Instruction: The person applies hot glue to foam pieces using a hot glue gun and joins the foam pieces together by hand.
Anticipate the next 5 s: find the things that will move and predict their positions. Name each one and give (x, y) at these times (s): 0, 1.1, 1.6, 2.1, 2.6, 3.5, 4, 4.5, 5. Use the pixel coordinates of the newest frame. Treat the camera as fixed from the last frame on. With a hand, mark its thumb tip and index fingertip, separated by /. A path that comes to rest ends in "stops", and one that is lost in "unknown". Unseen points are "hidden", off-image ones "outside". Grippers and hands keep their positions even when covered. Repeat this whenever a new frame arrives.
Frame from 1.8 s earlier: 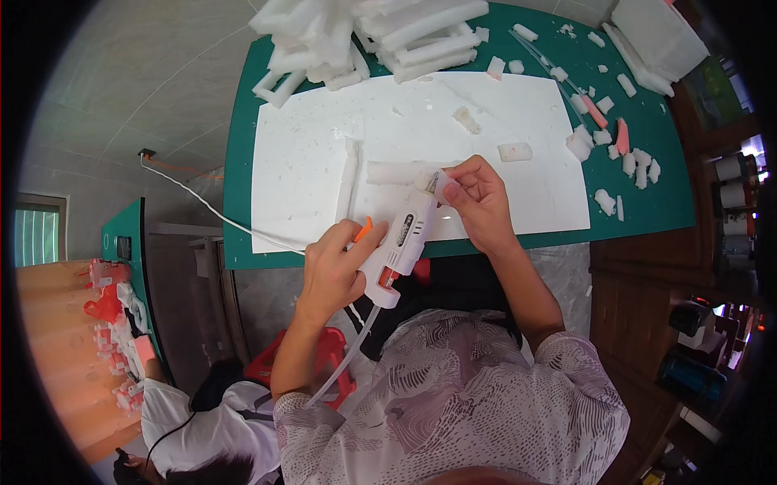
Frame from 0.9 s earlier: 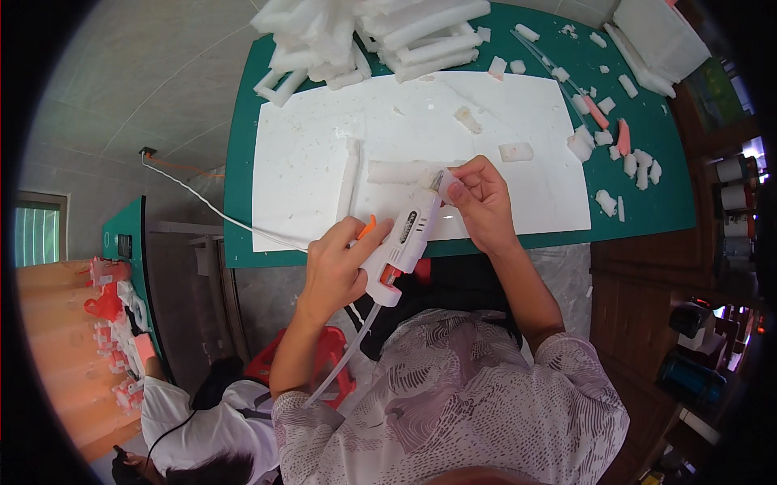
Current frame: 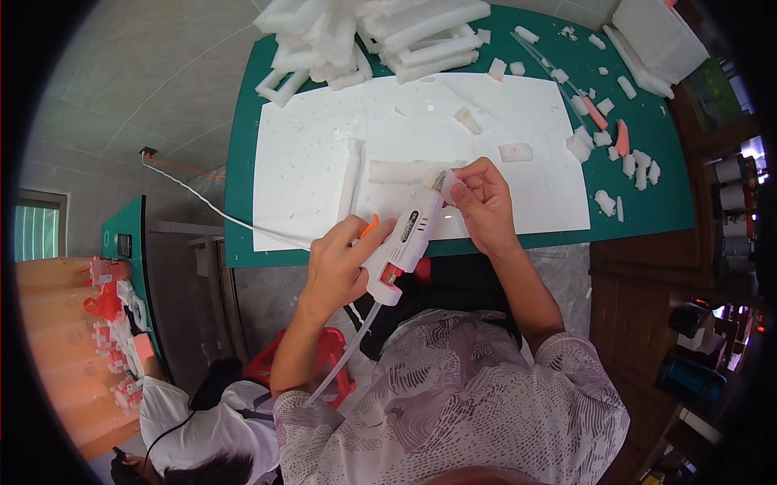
white hot glue gun: (403, 238) (406, 245) (390, 237) (398, 244) (402, 244) (275, 199) (280, 195) (284, 193) (290, 191)
short white foam block: (443, 186) (450, 191) (449, 189) (449, 191) (446, 190) (506, 165) (498, 172) stops
long white foam strip: (410, 173) (410, 173) (410, 173) (410, 173) (410, 173) (410, 173) (410, 173) (410, 173) (440, 172)
left hand: (357, 257)/(388, 219) (362, 263)/(392, 227) (378, 259)/(378, 221) (383, 263)/(386, 225) (371, 260)/(389, 226) (272, 216)/(262, 194) (265, 218)/(262, 189) (259, 217)/(258, 188) (431, 183)/(436, 157)
right hand: (450, 185)/(453, 175) (459, 187)/(459, 177) (463, 188)/(463, 178) (458, 189)/(457, 178) (453, 187)/(452, 176) (513, 165)/(511, 153) (508, 171)/(506, 161) (500, 176)/(499, 166) (511, 182)/(509, 165)

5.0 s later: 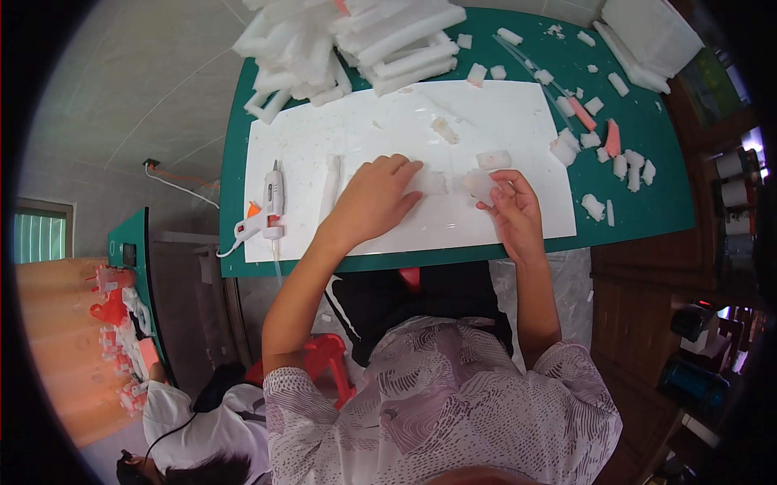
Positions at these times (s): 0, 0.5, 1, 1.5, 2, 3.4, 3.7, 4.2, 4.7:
short white foam block: (478, 184) (495, 183) (483, 181) (486, 187) (485, 192) (474, 194) (473, 189) (470, 190) (455, 183)
long white foam strip: (419, 182) (431, 172) (438, 184) (437, 198) (432, 205) (419, 212) (419, 209) (415, 212) (413, 213)
left hand: (411, 193)/(416, 167) (426, 181)/(430, 159) (447, 193)/(447, 156) (449, 207)/(452, 175) (448, 212)/(453, 185) (434, 213)/(436, 198) (434, 211)/(436, 188) (432, 212)/(435, 188) (419, 203)/(416, 176)
right hand: (492, 190)/(490, 172) (499, 199)/(501, 171) (493, 188)/(486, 166) (488, 198)/(492, 169) (484, 205)/(493, 177) (472, 206)/(483, 180) (467, 204)/(479, 176) (463, 202)/(472, 173) (454, 192)/(462, 165)

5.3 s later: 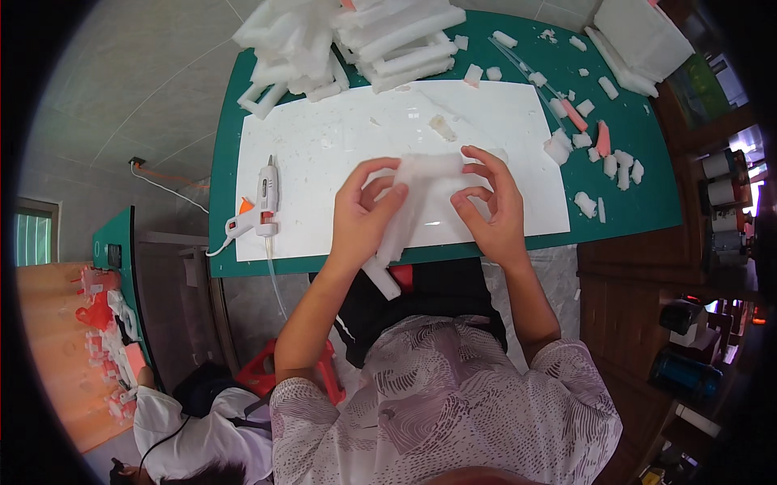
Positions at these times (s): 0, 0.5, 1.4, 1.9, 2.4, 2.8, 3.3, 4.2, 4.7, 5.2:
short white foam block: (432, 165) (352, 102) (294, 167) (320, 181) (327, 200) (339, 200) (339, 200) (343, 195) (348, 189) (351, 189)
long white foam strip: (402, 216) (375, 164) (360, 172) (382, 178) (383, 186) (391, 185) (391, 185) (392, 185) (396, 183) (398, 183)
long white foam strip: (380, 278) (391, 242) (458, 184) (458, 210) stops
short white foam block: (490, 157) (490, 157) (490, 157) (490, 157) (490, 157) (490, 157) (491, 154) (443, 163) stops
left hand: (402, 189)/(398, 162) (344, 134)/(327, 114) (324, 185)/(284, 158) (347, 198)/(311, 157) (345, 230)/(307, 172) (349, 233)/(310, 184) (339, 234)/(306, 193) (344, 207)/(330, 180) (350, 203)/(340, 175) unknown
right hand: (453, 196)/(466, 152) (394, 274)/(401, 239) (472, 201)/(472, 176) (483, 213)/(474, 194) (504, 216)/(493, 191) (519, 197)/(516, 173) (493, 170)/(488, 138) (450, 176)/(441, 148) stops

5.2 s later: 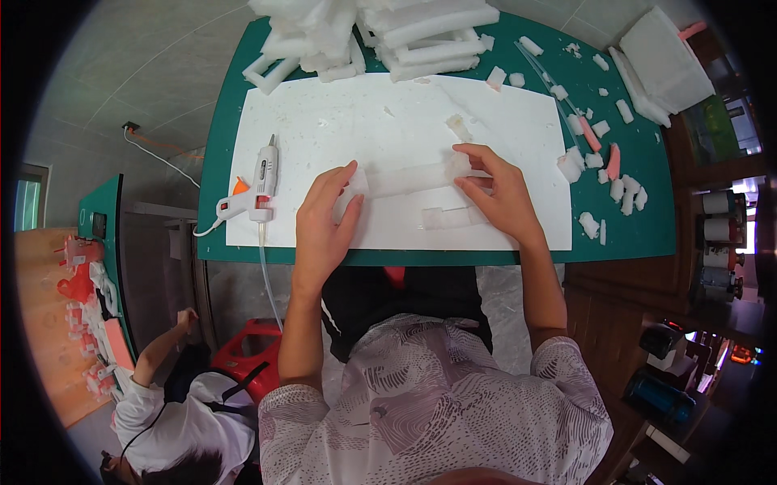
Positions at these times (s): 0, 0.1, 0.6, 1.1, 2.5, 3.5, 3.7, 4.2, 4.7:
short white foam block: (458, 165) (458, 165) (483, 148) (491, 151) (481, 160) (499, 167) (492, 170) (488, 163) (487, 161)
right hand: (461, 181)/(455, 149) (461, 180)/(455, 148) (489, 167)/(482, 130) (491, 165)/(494, 130) (481, 177)/(479, 148) (501, 183)/(492, 153) (495, 187)/(481, 161) (487, 181)/(476, 156) (484, 176)/(475, 152)

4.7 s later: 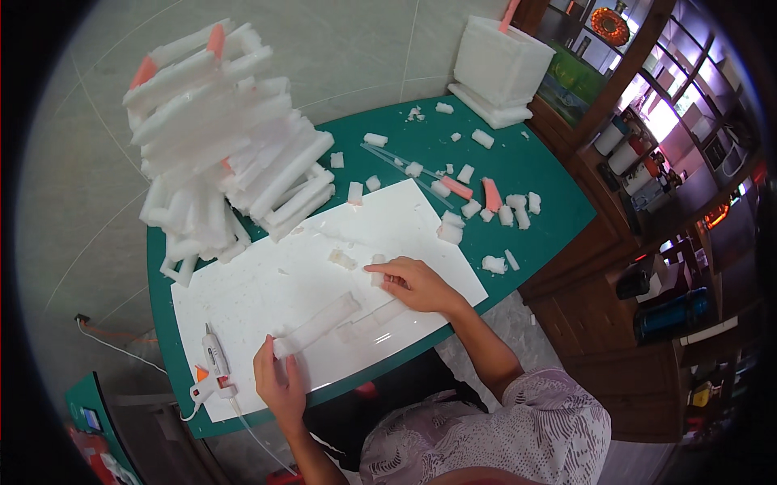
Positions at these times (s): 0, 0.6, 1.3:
short white foam block: (282, 347) (287, 345) (294, 337)
left hand: (285, 358)/(266, 334) (291, 360)/(271, 336) (300, 351)/(276, 333)
right hand: (384, 282)/(367, 267) (385, 283)/(371, 270) (395, 274)/(384, 259)

